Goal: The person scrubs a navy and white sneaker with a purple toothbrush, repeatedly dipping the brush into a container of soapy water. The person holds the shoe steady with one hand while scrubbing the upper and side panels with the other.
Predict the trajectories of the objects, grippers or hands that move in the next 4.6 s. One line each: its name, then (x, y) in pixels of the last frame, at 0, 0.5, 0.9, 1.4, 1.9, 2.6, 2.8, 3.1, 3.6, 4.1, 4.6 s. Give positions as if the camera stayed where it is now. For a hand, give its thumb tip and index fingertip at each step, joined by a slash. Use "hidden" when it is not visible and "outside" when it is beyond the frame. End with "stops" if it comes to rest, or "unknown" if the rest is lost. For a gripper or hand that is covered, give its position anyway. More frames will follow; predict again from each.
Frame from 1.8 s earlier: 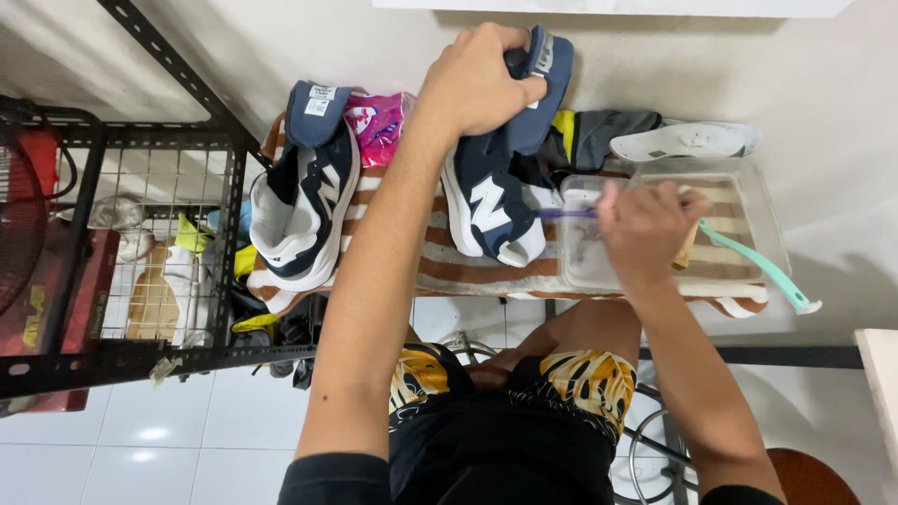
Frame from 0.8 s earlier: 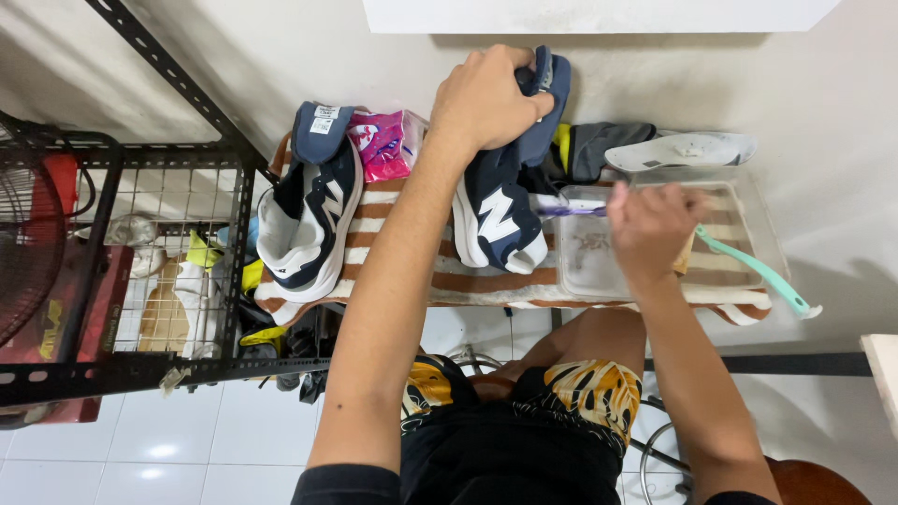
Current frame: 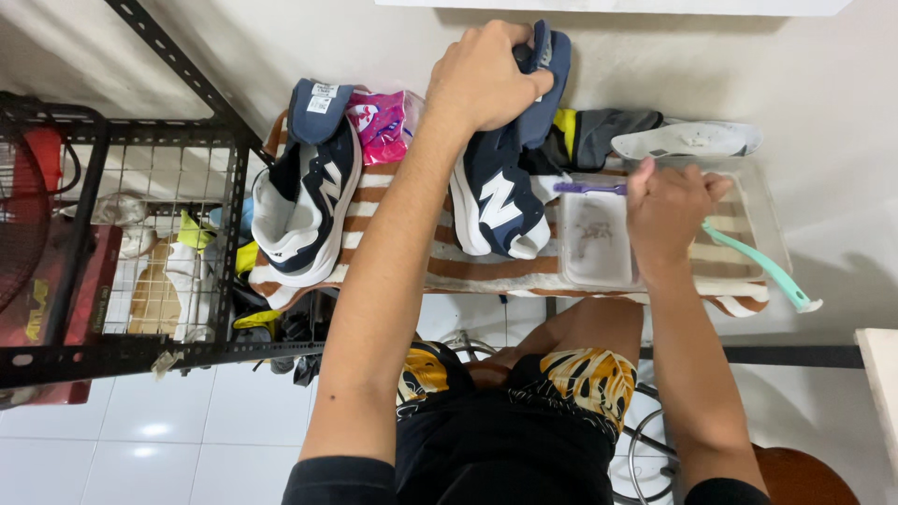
purple toothbrush: (603, 188) (602, 196) (595, 197) (629, 224) (646, 223) (507, 267) (515, 259) (509, 258) (518, 290) (509, 288) (501, 289)
left hand: (543, 86)/(539, 54) (533, 90)/(540, 73) (545, 96)/(544, 82) (530, 99)/(531, 97) (538, 120)/(559, 116) (543, 126)/(567, 118) (533, 124)/(562, 111) (533, 128)/(547, 120) (522, 118)/(539, 110) (517, 122)/(533, 113) (510, 124)/(520, 115)
right hand: (653, 167)/(649, 208) (652, 171)/(652, 202) (661, 173)/(656, 198) (642, 239)/(657, 232) (670, 251)/(675, 240) (526, 304)/(513, 281) (528, 280)/(519, 278) (530, 298)/(517, 282) (542, 342)/(537, 316) (524, 332)/(518, 316) (519, 339)/(513, 322)

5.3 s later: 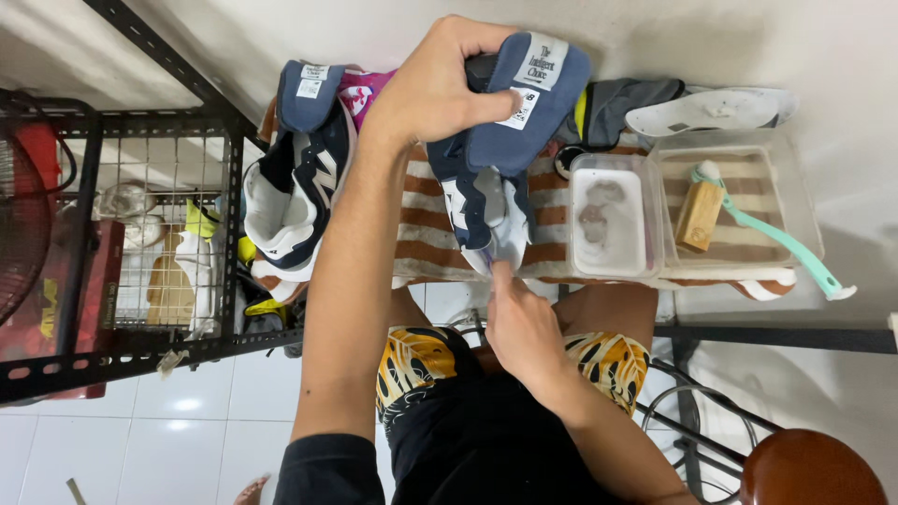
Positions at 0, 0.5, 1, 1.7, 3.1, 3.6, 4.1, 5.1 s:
purple toothbrush: (497, 255) (508, 278) (508, 275) (515, 279) (507, 279) (515, 291) (503, 276) (512, 276)
left hand: (512, 104)/(516, 98) (510, 116)/(509, 109) (504, 112)/(503, 106) (497, 104)/(499, 89) (499, 84)/(506, 61) (490, 84)/(497, 61) (501, 83)/(507, 61) (501, 69)/(491, 46)
right hand: (501, 308)/(495, 286) (538, 329)/(526, 298) (524, 304)/(518, 298) (539, 322)/(531, 302) (517, 327)/(515, 311) (529, 344)/(526, 326) (515, 330)/(510, 306) (520, 325)/(515, 304)

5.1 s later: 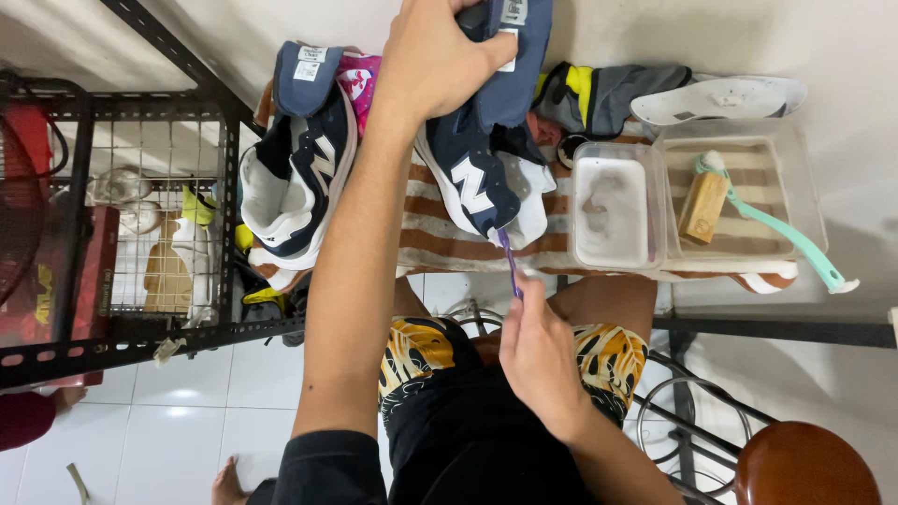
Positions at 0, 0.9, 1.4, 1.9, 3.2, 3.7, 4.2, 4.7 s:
navy and white sneaker: (484, 133) (478, 138) (463, 135) (467, 143) (475, 137) (472, 136) (470, 135) (455, 131)
purple toothbrush: (512, 267) (515, 257) (626, 242) (656, 227) (539, 255) (532, 248) (537, 248) (543, 256)
left hand: (506, 51)/(495, 27) (494, 54)/(480, 38) (460, 60)/(457, 57) (472, 61)/(471, 51) (479, 52)/(466, 44) (483, 48)/(467, 37) (479, 51)/(450, 44) (454, 48)/(432, 46)
right hand: (520, 315)/(515, 295) (523, 306)/(521, 280) (641, 268)/(626, 249) (672, 266)/(659, 236) (561, 313)/(549, 272) (552, 300)/(541, 262) (552, 292)/(543, 260) (559, 310)/(552, 279)

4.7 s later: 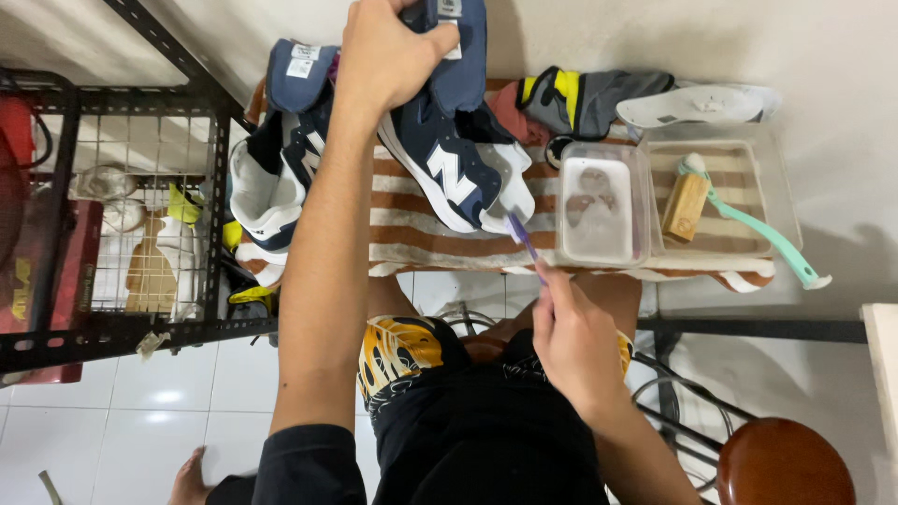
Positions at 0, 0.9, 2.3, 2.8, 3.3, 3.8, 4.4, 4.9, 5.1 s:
navy and white sneaker: (446, 126) (453, 123) (466, 134) (468, 135) (462, 133) (460, 129) (464, 132) (470, 128) (471, 128)
purple toothbrush: (532, 251) (531, 253) (527, 244) (508, 245) (508, 247) (499, 256) (508, 256) (515, 255) (517, 261)
left hand: (446, 45)/(424, 43) (459, 35)/(431, 10) (459, 40)/(435, 19) (463, 37)/(428, 16) (459, 43)/(439, 20) (454, 39)/(436, 16) (469, 35)/(450, 18) (479, 46)/(464, 19) (480, 42)/(465, 25)
right hand: (548, 304)/(541, 274) (538, 308)/(536, 291) (537, 309)/(536, 275) (494, 285)/(510, 260) (496, 284)/(508, 264) (485, 300)/(497, 278) (498, 300)/(505, 280) (514, 295)/(517, 269) (520, 315)/(522, 291)

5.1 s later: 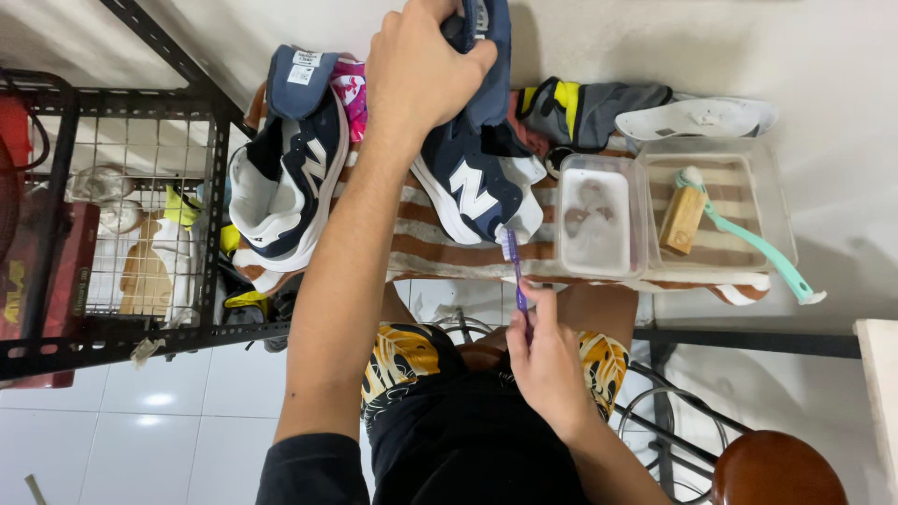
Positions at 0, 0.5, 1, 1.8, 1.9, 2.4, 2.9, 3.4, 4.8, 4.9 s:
navy and white sneaker: (471, 140) (483, 145) (494, 147) (480, 146) (485, 153) (471, 149) (474, 137) (483, 145) (482, 133) (487, 135)
purple toothbrush: (516, 272) (521, 265) (503, 280) (610, 248) (613, 247) (634, 243) (504, 248) (475, 232) (480, 234) (483, 229)
left hand: (482, 56)/(467, 38) (506, 65)/(493, 43) (523, 83)/(504, 75) (514, 81)/(508, 68) (529, 107)/(508, 65) (473, 104)/(460, 65) (471, 74)/(462, 47) (494, 85)/(480, 59) (485, 61)/(473, 46) (495, 64)/(483, 45)
right hand: (518, 327)/(521, 303) (523, 293)/(516, 268) (508, 307)/(500, 293) (620, 270)/(614, 259) (618, 266)/(616, 252) (649, 271)/(636, 247) (516, 294)/(512, 254) (480, 267)/(479, 226) (485, 282)/(487, 249) (486, 263)/(488, 229)

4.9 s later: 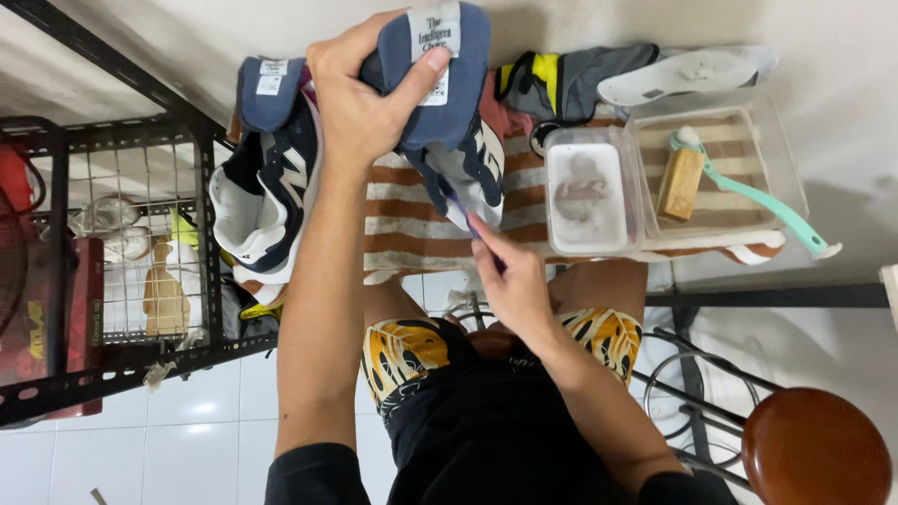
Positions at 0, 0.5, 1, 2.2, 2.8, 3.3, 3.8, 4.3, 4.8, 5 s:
purple toothbrush: (467, 222) (476, 204) (466, 201) (634, 213) (472, 202) (476, 207) (463, 195) (471, 226) (482, 214) (476, 214)
left hand: (442, 55)/(428, 36) (439, 47)/(418, 32) (450, 44)/(427, 34) (424, 48)/(407, 42) (414, 62)/(404, 39) (414, 56)/(404, 39) (434, 57)/(420, 39) (424, 50)/(404, 55) (436, 46)/(415, 31) (440, 39)/(400, 65)
right hand: (475, 256)/(473, 222) (499, 256)/(489, 206) (489, 251)/(474, 208) (657, 258)/(649, 222) (489, 251)/(483, 212) (497, 254)/(485, 219) (489, 249)/(473, 213) (490, 271)/(480, 232) (506, 264)/(498, 223) (495, 260)/(488, 222)

